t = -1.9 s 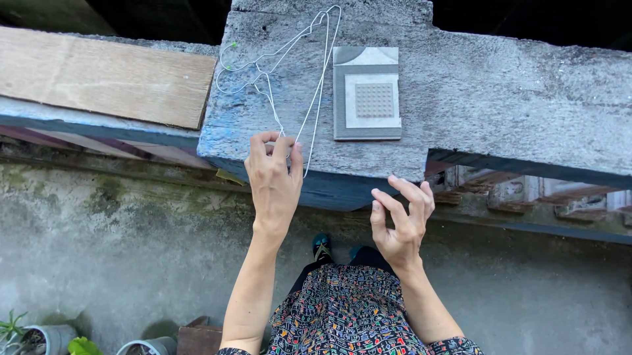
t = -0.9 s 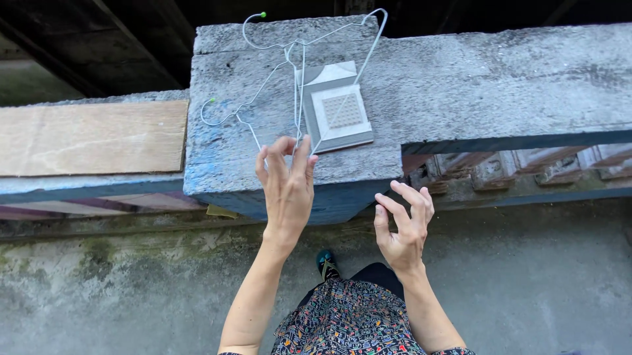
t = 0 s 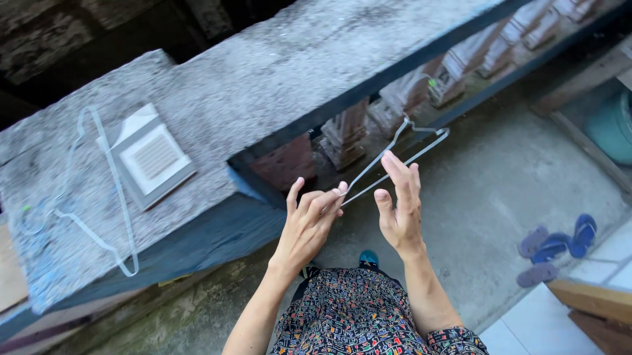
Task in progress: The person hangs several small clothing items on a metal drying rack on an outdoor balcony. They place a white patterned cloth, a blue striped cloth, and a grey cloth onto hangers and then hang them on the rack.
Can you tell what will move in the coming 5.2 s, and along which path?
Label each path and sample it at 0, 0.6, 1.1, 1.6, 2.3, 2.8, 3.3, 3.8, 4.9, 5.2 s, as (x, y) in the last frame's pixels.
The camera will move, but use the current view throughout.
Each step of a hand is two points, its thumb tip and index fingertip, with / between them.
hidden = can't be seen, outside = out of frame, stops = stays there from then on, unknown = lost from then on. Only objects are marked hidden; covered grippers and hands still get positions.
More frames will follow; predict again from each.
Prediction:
white wire hanger with green tip: (399, 151) (507, 153) (488, 168) (520, 158) (576, 124) (601, 101) (630, 85) outside outside outside
left hand: (344, 209)/(345, 191) (423, 216)/(427, 184) (441, 213)/(449, 185) (464, 191)/(476, 166) (530, 138)/(550, 119) (566, 109)/(591, 90) (598, 90)/(622, 74) (620, 63)/outside outside outside
right hand: (378, 189)/(381, 159) (462, 184)/(463, 164) (485, 191)/(485, 175) (509, 184)/(507, 173) (574, 142)/(580, 131) (599, 111)/(603, 111) (630, 94)/(630, 108) outside outside outside

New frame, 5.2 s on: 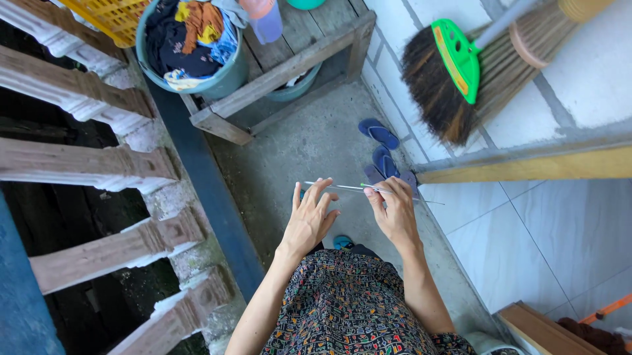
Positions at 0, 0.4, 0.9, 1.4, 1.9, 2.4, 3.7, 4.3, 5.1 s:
white wire hanger with green tip: (361, 189) (364, 174) (361, 160) (358, 126) (355, 85) (332, 77) (347, 48) (351, 67) (336, 65)
small grey cloth: (232, 10) (232, 10) (232, 10) (232, 10) (232, 10) (232, 10) (290, 8) (280, 62) (285, 78)
left hand: (339, 211)/(334, 201) (337, 196)/(333, 168) (333, 181)/(327, 153) (327, 163)/(311, 130) (311, 124)/(294, 100) (306, 90)/(292, 72) (279, 60)/(272, 54) (294, 90)/(270, 68) (301, 119)/(295, 107)
right hand: (362, 189)/(369, 193) (369, 173)/(374, 175) (366, 160)/(369, 160) (364, 121)/(365, 123) (337, 62)/(351, 75) (317, 48)/(321, 59) (342, 19)/(330, 26) (340, 51)/(339, 57) (326, 58)/(329, 61)

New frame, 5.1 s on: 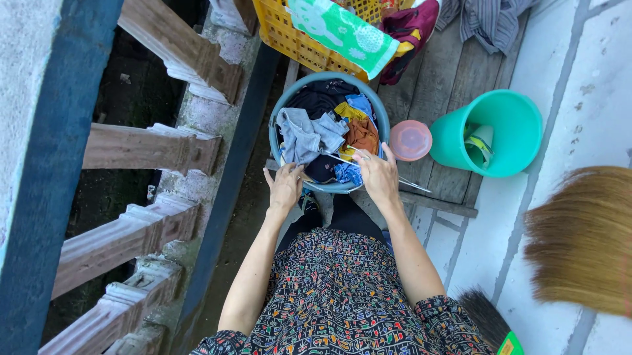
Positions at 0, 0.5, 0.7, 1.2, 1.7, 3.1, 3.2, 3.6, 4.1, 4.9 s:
white wire hanger with green tip: (359, 166) (352, 115) (354, 116) (362, 100) (348, 111) (350, 96) (348, 86) (321, 84) (306, 94) (266, 158)
small grey cloth: (309, 134) (299, 110) (304, 117) (315, 127) (326, 138) (322, 100) (326, 82) (318, 82) (307, 107) (277, 163)
left hand: (302, 181)/(304, 166) (294, 153)/(295, 147) (304, 152)/(304, 148) (317, 149)/(319, 148) (303, 136)/(298, 134) (320, 142)/(314, 120) (337, 159)/(324, 126) (320, 148)/(310, 131) (286, 149)/(281, 130) (248, 211)/(246, 197)
right hand: (354, 156)/(355, 156) (374, 119)/(364, 116) (398, 114)/(374, 113) (407, 96)/(381, 94) (376, 107)/(359, 118) (370, 109)/(348, 79) (357, 123)/(338, 73) (329, 127)/(311, 68) (305, 145)/(286, 95) (279, 169)/(263, 137)

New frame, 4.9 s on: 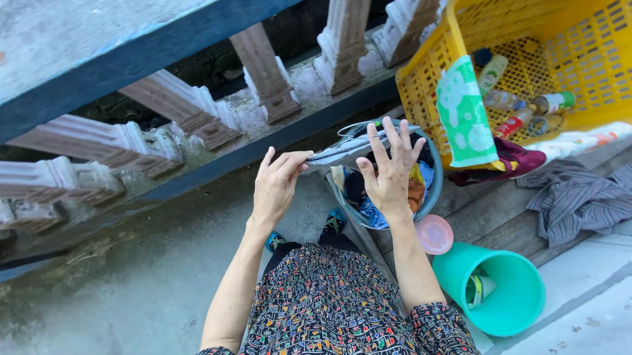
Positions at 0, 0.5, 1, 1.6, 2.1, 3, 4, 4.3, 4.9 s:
white wire hanger with green tip: (355, 141) (301, 163) (233, 192) (166, 228) (96, 257) (13, 243) outside outside outside
small grey cloth: (351, 152) (299, 173) (230, 204) (162, 236) (96, 272) (25, 257) outside outside outside
left hand: (306, 164)/(313, 154) (252, 193)/(257, 180) (206, 223)/(204, 212) (145, 266)/(147, 264) (85, 300)/(90, 302) (17, 283)/(23, 290) outside outside outside
right hand: (357, 157)/(367, 125) (309, 173)/(314, 142) (243, 206)/(240, 178) (173, 234)/(173, 216) (124, 235)/(136, 231) outside (40, 201)/(44, 208) (67, 212)/(93, 222) (90, 266)/(108, 273)

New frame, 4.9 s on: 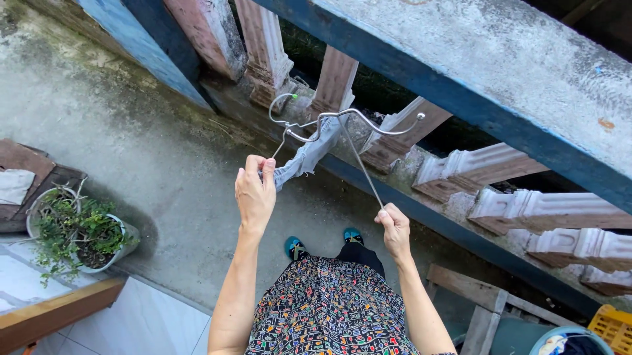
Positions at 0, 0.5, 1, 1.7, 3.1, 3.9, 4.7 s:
white wire hanger with green tip: (296, 139) (247, 145) (151, 132) (113, 83) outside outside outside
small grey cloth: (308, 156) (268, 160) (157, 162) (126, 106) outside outside outside
metal pole with double hook: (357, 158) (304, 152) (228, 142) (171, 81) outside outside outside
left hand: (271, 159)/(268, 168) (248, 188)/(230, 181) (167, 205)/(149, 178) (125, 143)/(110, 120) (61, 51)/(35, 19) (83, 36)/outside (75, 15)/outside
right hand: (379, 210)/(376, 223) (325, 200)/(320, 208) (266, 187)/(265, 194) (219, 132)/(221, 144) (172, 70)/(171, 81) (149, 30)/(153, 52) outside

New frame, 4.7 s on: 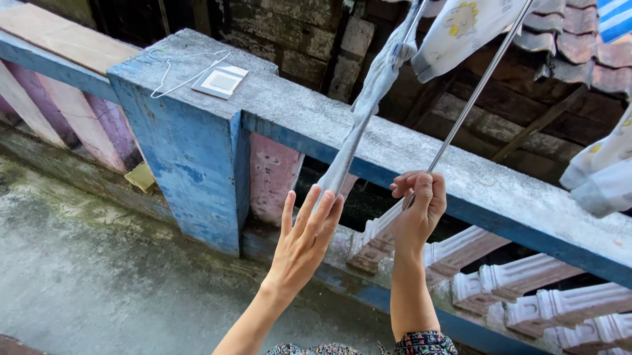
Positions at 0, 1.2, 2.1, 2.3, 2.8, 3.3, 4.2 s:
small grey cloth: (367, 104) (534, 48) outside outside outside outside hidden
metal pole with double hook: (476, 94) outside hidden hidden outside outside (399, 126)
left hand: (316, 218)/(342, 198) (397, 165)/(441, 131) (509, 85)/(564, 33) (506, 86)/(570, 34) (463, 77)/(506, 25) (433, 91)/(452, 42) (354, 222)/(358, 195)
right hand: (430, 176)/(411, 182) (516, 32)/(498, 22) outside outside outside outside (384, 203)/(378, 199)

